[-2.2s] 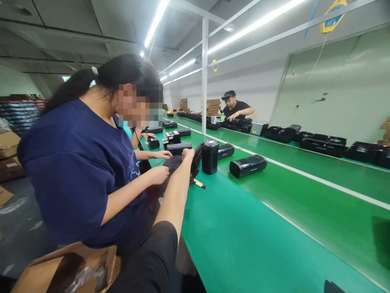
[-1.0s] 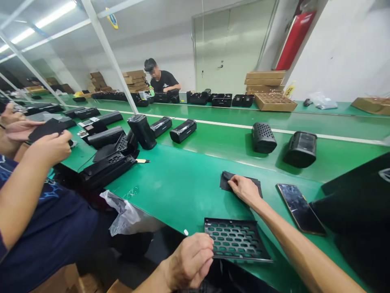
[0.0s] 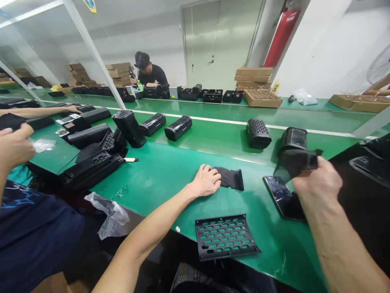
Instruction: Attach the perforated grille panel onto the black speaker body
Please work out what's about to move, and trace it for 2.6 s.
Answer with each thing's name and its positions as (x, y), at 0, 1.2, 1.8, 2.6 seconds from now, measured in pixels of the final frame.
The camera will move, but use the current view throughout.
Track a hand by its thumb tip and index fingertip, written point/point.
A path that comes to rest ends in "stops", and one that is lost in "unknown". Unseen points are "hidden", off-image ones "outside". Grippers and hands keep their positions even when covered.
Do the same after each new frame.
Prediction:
black mesh sheet: (296, 164) (231, 234) (228, 238) (228, 240)
left hand: (220, 181)/(219, 181) (218, 226)/(214, 218) (203, 218)/(200, 221) (201, 221)/(200, 218)
right hand: (303, 157)/(303, 160) (249, 231)/(267, 248) (248, 221)/(249, 222) (246, 226)/(250, 230)

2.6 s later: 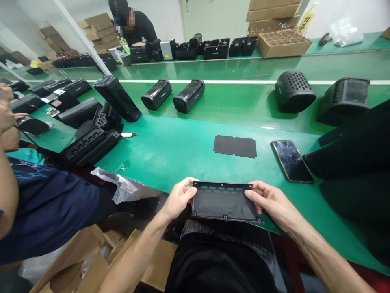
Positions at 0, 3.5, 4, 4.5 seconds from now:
black perforated grille panel: (224, 201) (185, 90) (183, 98) (163, 110)
black mesh sheet: (224, 203) (182, 64) (177, 74) (151, 86)
left hand: (198, 187)/(198, 185) (160, 49)/(186, 74) (152, 63)/(189, 80) (120, 78)/(170, 91)

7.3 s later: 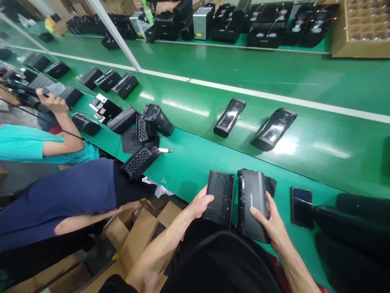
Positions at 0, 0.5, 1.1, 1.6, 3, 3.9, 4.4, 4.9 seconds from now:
black perforated grille panel: (219, 199) (218, 197) (216, 195) (216, 190) (227, 195) (229, 198) (244, 213) (240, 237)
black mesh sheet: (219, 199) (218, 197) (216, 195) (216, 190) hidden hidden hidden hidden
black speaker body: (253, 205) (253, 204) (251, 203) (261, 203) (245, 195) (243, 193) (254, 202) (245, 222)
left hand: (215, 199)/(219, 186) (214, 197)/(217, 184) (213, 192)/(216, 183) (205, 177)/(220, 182) (223, 182)/(237, 182) (231, 181)/(234, 176) (223, 183)/(218, 168) (223, 217)/(224, 192)
right hand: (251, 204)/(266, 192) (250, 202)/(264, 192) (250, 200)/(265, 192) (263, 201)/(269, 194) (241, 196)/(262, 176) (243, 202)/(261, 179) (263, 226)/(281, 205) (271, 249)/(276, 223)

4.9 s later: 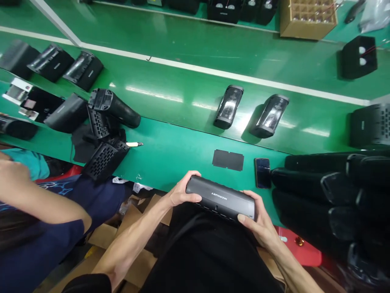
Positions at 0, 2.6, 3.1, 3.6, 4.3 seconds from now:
black perforated grille panel: (217, 212) (218, 193) (219, 190) (217, 187) hidden
black speaker body: (220, 199) (218, 195) (219, 192) (217, 188) hidden
left hand: (201, 200)/(201, 177) (108, 145)/(114, 143) (202, 176)/(201, 175) (198, 174)/(198, 162) (194, 155)/(188, 153)
right hand: (241, 214)/(244, 192) (236, 190)/(234, 187) (237, 198)/(233, 190) (237, 196)/(233, 186) unknown

